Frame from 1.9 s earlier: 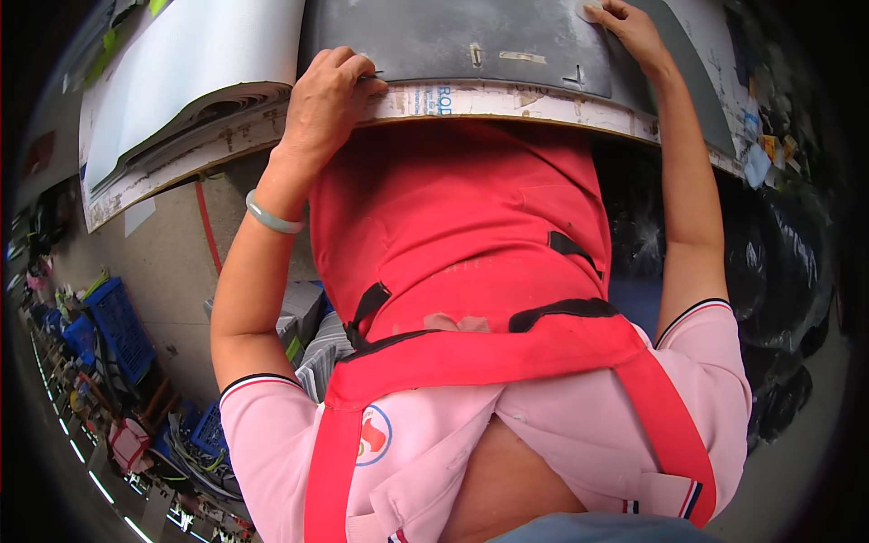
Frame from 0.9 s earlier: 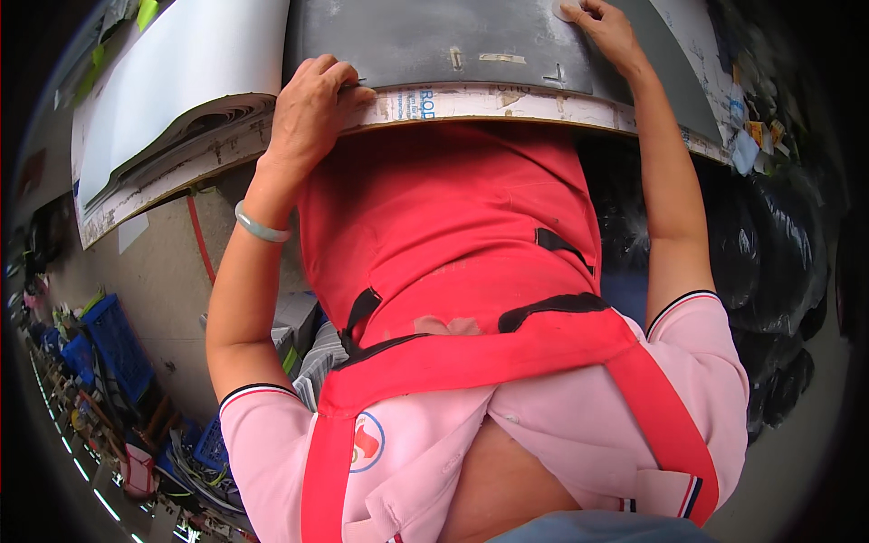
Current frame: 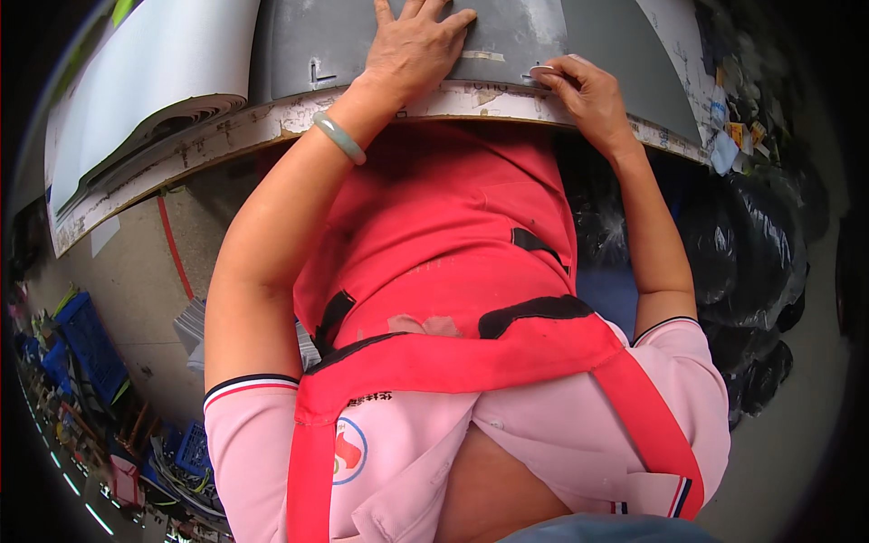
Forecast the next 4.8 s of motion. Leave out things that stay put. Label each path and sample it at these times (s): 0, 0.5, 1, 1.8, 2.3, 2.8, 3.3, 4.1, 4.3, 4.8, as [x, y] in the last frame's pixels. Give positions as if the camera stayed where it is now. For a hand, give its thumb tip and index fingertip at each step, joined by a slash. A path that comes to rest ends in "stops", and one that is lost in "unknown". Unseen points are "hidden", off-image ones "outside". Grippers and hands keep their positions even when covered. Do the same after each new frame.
round white tailor's chalk: [543, 72] [554, 66] [552, 8] outside outside outside outside [547, 79] [569, 51] outside
right hand: [543, 74]/[541, 66] [549, 67]/[552, 60] [545, 6]/[546, 8] outside outside outside outside [543, 74]/[540, 66] [560, 50]/[559, 43] outside

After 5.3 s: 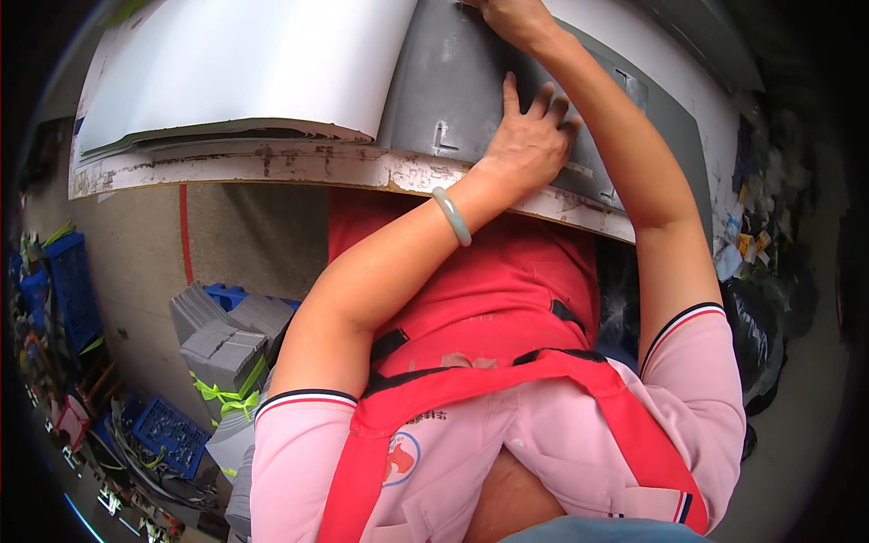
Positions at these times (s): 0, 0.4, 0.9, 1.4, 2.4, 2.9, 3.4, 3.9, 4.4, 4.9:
dark gray slotted template: [516, 79] [516, 79] [516, 79] [516, 79] [516, 79] [538, 83] [608, 108] [719, 146] [760, 146] [775, 132]
round white tailor's chalk: [466, 4] [481, 4] [478, 48] [453, 133] [549, 94] [657, 112] [762, 179] [786, 188] [794, 210] [791, 227]
gray sheet with white backing: [676, 136] [676, 136] [676, 136] [676, 136] [676, 136] [676, 136] [676, 136] [676, 136] [564, 102] [439, 9]
left hand: [566, 141]/[573, 118] [569, 140]/[574, 117] [568, 137]/[570, 114] [571, 145]/[577, 114] [570, 132]/[576, 108] [564, 129]/[570, 111] [560, 214]/[576, 201] [522, 164]/[527, 152] [630, 193]/[633, 191] outside
right hand: outside outside [473, 39]/[479, 45] [444, 122]/[453, 121] [550, 99]/[550, 92] [659, 112]/[652, 113] [750, 181]/[749, 168] [784, 199]/[777, 174] [791, 228]/[787, 192] [787, 232]/[787, 204]

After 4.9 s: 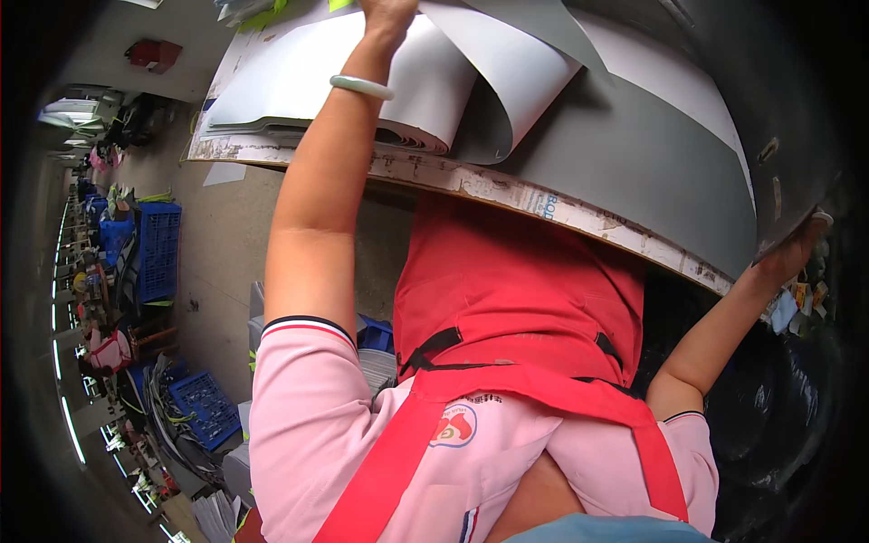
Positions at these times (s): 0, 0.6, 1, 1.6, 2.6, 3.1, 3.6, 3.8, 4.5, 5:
dark gray slotted template: [781, 115] [651, 94] [575, 130] [569, 142] [573, 146] [573, 141] [569, 135] [565, 126] stops
round white tailor's chalk: [821, 217] [755, 139] [665, 125] [664, 139] [665, 142] [665, 144] [662, 169] [650, 204] [656, 209] [668, 131]
gray sheet with white backing: [496, 61] [331, 80] [361, 83] stops
left hand: outside [246, 99]/[218, 104] [501, 164]/[506, 149] [493, 171]/[496, 157] [488, 170]/[493, 161] [524, 171]/[522, 158] [592, 161]/[593, 153] [601, 159]/[607, 146] [601, 159]/[606, 146] [598, 167]/[604, 145]
right hand: [819, 226]/[812, 191] [761, 158]/[743, 132] [673, 127]/[670, 131] [665, 140]/[666, 142] [662, 146]/[665, 148] [663, 142]/[665, 146] [659, 171]/[658, 170] [651, 207]/[650, 201] [653, 208]/[659, 198] [666, 133]/[666, 132]

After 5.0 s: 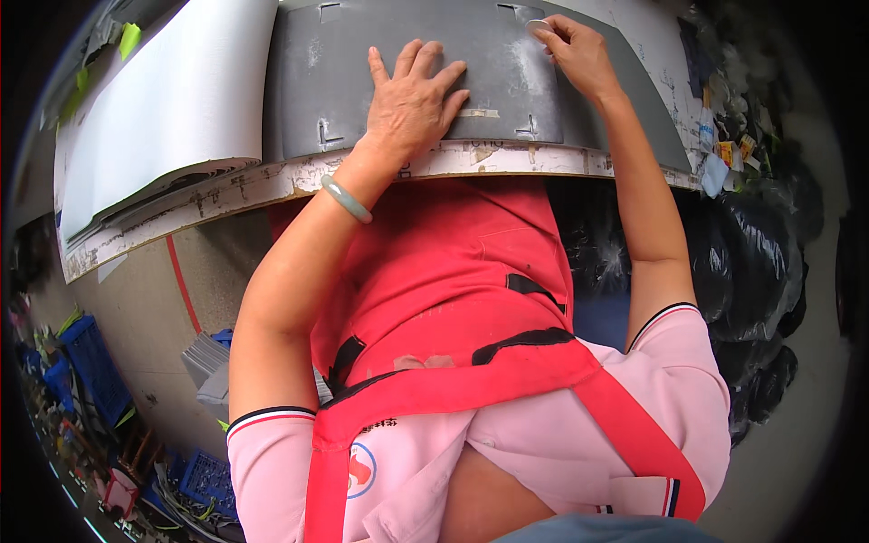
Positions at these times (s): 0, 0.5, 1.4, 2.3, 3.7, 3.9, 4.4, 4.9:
dark gray slotted template: [418, 68] [418, 68] [418, 68] [418, 68] [418, 68] [418, 68] [433, 49] [496, 17]
round white tailor's chalk: [539, 29] outside outside [339, 2] [332, 123] [376, 71] [570, 28] [582, 22]
left hand: [460, 91]/[462, 64] [464, 91]/[463, 62] [468, 91]/[465, 62] [476, 91]/[469, 59] [478, 85]/[470, 53] [475, 82]/[467, 56] [462, 79]/[461, 59] [467, 148]/[474, 127]
right hand: [536, 31]/[536, 30] outside/[519, 0] outside outside [332, 126]/[337, 102] [381, 67]/[387, 57] [569, 26]/[568, 30] [583, 27]/[568, 22]

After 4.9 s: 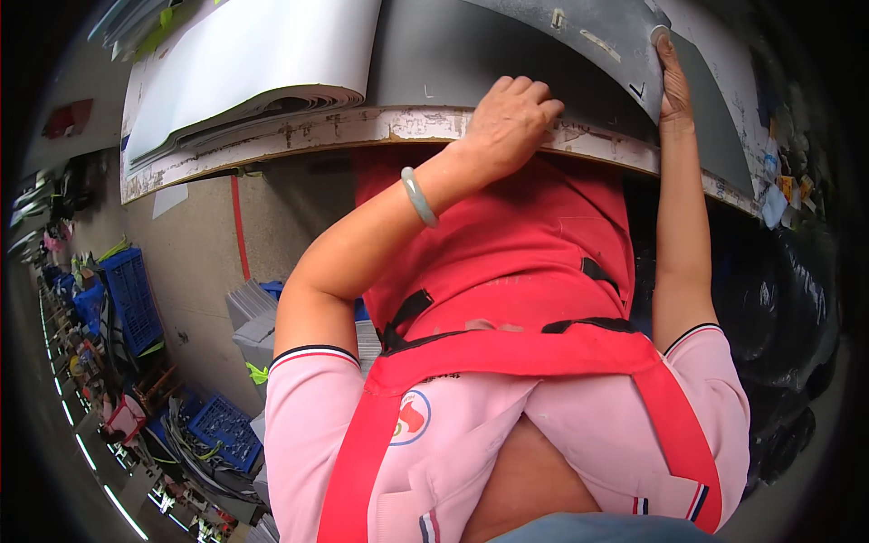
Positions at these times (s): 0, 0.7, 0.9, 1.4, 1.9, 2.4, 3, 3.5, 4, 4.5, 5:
dark gray slotted template: [584, 20] [529, 35] [530, 36] [549, 29] [569, 11] [570, 29] [578, 44] [536, 46] [519, 61] stops
round white tailor's chalk: [660, 35] [638, 38] [640, 39] [652, 43] [699, 62] [686, 90] [681, 82] [634, 48] [615, 43] [612, 50] [619, 56]
gray sheet with white backing: [502, 57] [502, 57] [502, 57] [502, 57] [517, 82] [695, 21] [259, 54] [269, 52] stops
left hand: [553, 131]/[562, 113] [517, 107]/[520, 92] [515, 106]/[521, 95] [495, 99]/[527, 87] [660, 111]/[671, 94] outside [178, 117]/[167, 138] [429, 86]/[432, 74] [441, 107]/[440, 89] [441, 106]/[432, 96] [441, 105]/[431, 98]
right hand: [660, 40]/[648, 34] [651, 39]/[633, 29] [645, 36]/[632, 27] [668, 48]/[647, 31] [698, 63]/[680, 49] [686, 93]/[664, 69] [683, 88]/[664, 72] [633, 48]/[632, 53] [621, 47]/[624, 53] [617, 50]/[621, 58] [613, 50]/[620, 58]

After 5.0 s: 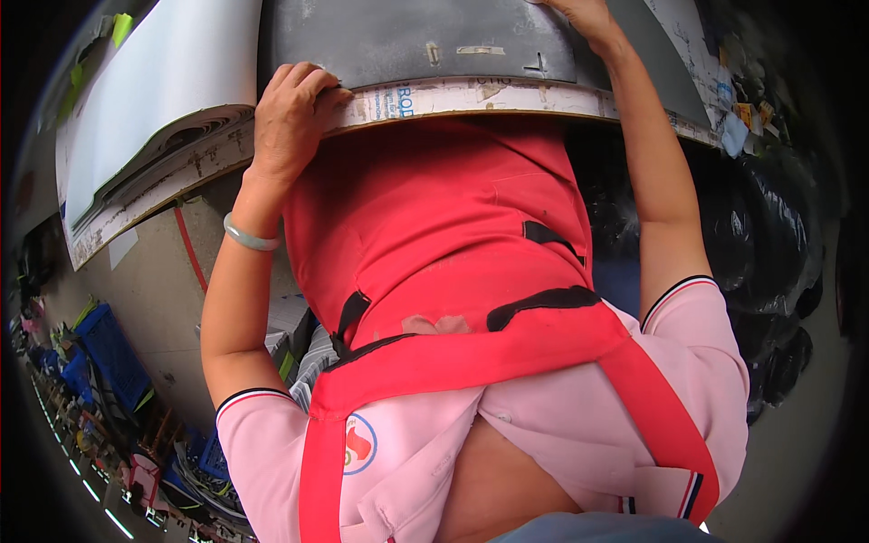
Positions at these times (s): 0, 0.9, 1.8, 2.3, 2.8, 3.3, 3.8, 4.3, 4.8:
round white tailor's chalk: outside [560, 7] [554, 58] outside outside outside outside outside outside
left hand: [343, 90]/[331, 84] [458, 32]/[450, 23] unknown
right hand: outside/[544, 1] [558, 12]/[554, 12] [551, 61]/[553, 52] outside outside outside outside outside outside

